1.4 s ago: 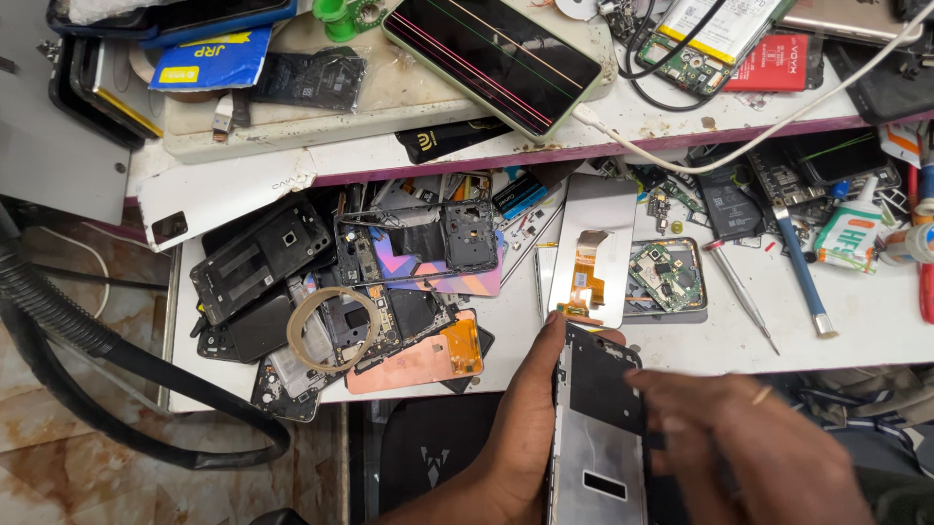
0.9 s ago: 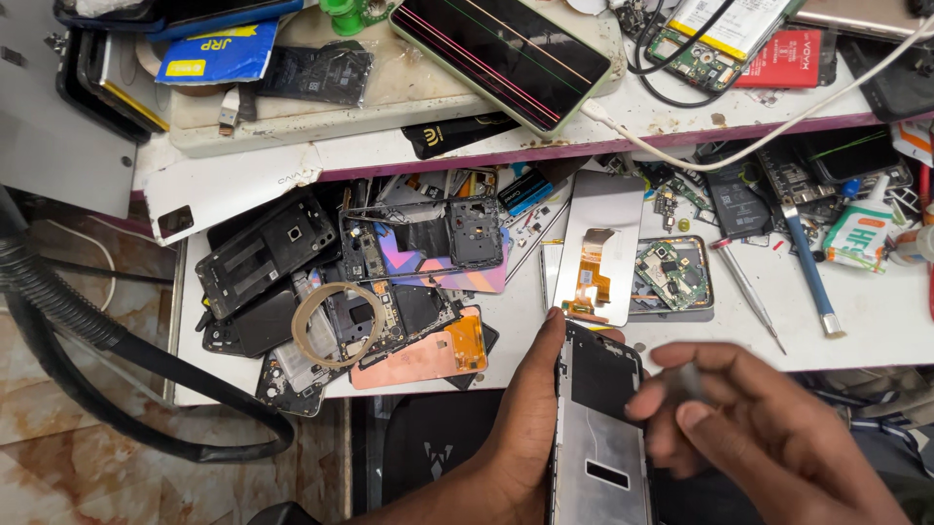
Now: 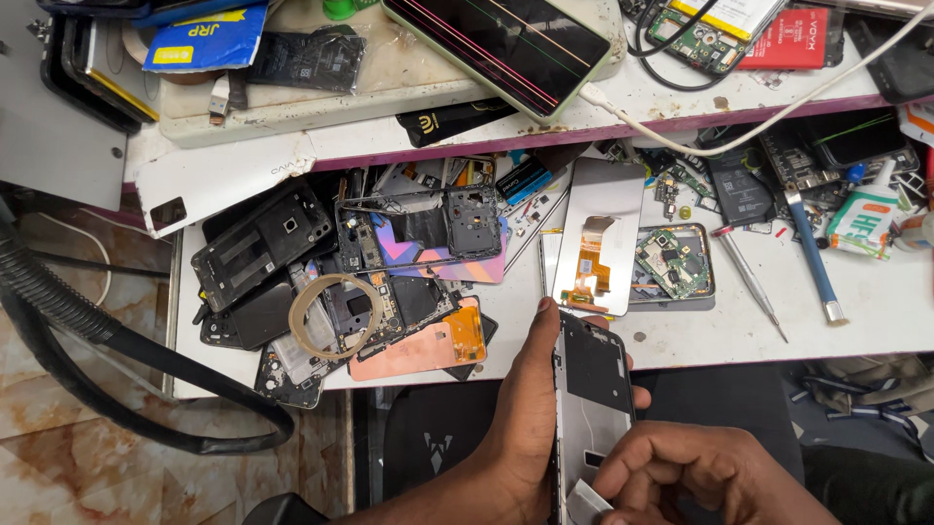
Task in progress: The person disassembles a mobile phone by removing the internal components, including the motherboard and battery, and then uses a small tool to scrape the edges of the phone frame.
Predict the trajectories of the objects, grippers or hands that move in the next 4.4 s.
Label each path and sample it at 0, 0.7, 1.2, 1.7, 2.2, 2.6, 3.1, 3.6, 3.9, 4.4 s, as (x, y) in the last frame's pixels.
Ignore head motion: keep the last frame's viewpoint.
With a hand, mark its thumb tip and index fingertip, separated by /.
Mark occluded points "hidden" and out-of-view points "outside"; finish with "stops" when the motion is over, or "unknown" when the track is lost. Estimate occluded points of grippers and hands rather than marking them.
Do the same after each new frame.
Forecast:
small metal scraper blade: (587, 503) (586, 522) (585, 504) (586, 520) (585, 511) (582, 501) (583, 505) (586, 516) (591, 508) (669, 370)
left hand: (541, 301)/(610, 341) (541, 304)/(616, 352) (545, 307)/(621, 362) (545, 310)/(614, 350) (543, 305)/(618, 355) (538, 305)/(616, 355) (537, 305)/(608, 340) (537, 306)/(605, 335) (538, 303)/(614, 342) (569, 300)/(647, 332)
right hand: (618, 512)/(613, 494) (613, 514)/(610, 513) (612, 502)/(611, 499) (613, 507)/(612, 505) (617, 505)/(613, 502) (611, 515)/(607, 494) (611, 516)/(610, 499) (612, 516)/(607, 503) (619, 505)/(608, 486) (679, 392)/(672, 359)

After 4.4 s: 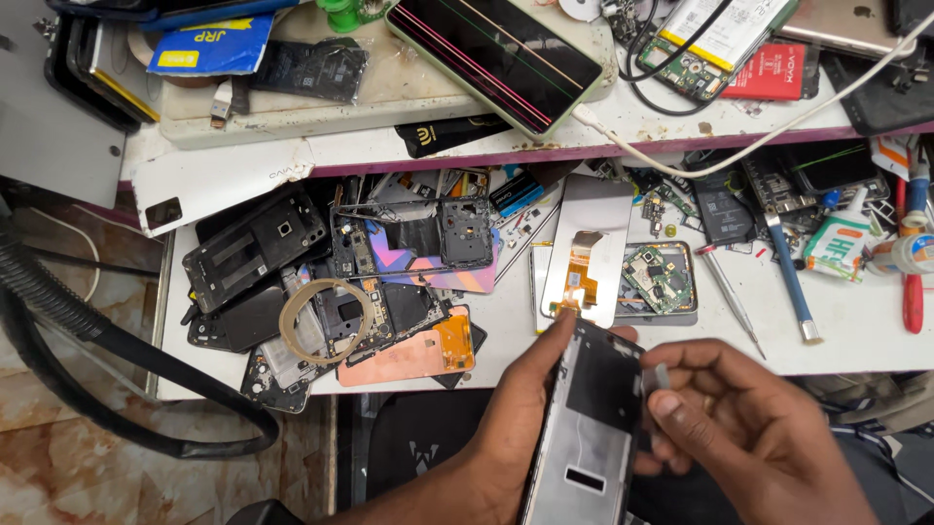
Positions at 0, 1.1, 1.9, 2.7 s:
black and silver phone frame: (587, 435) (614, 459) (615, 466) (605, 454)
small metal scraper blade: (655, 381) (675, 371) (687, 389) (723, 397)
left hand: (559, 310)/(635, 343) (590, 339)/(676, 365) (592, 345)/(684, 377) (585, 337)/(674, 364)
right hand: (666, 403)/(659, 370) (684, 391)/(692, 373) (686, 403)/(693, 384) (707, 396)/(717, 371)

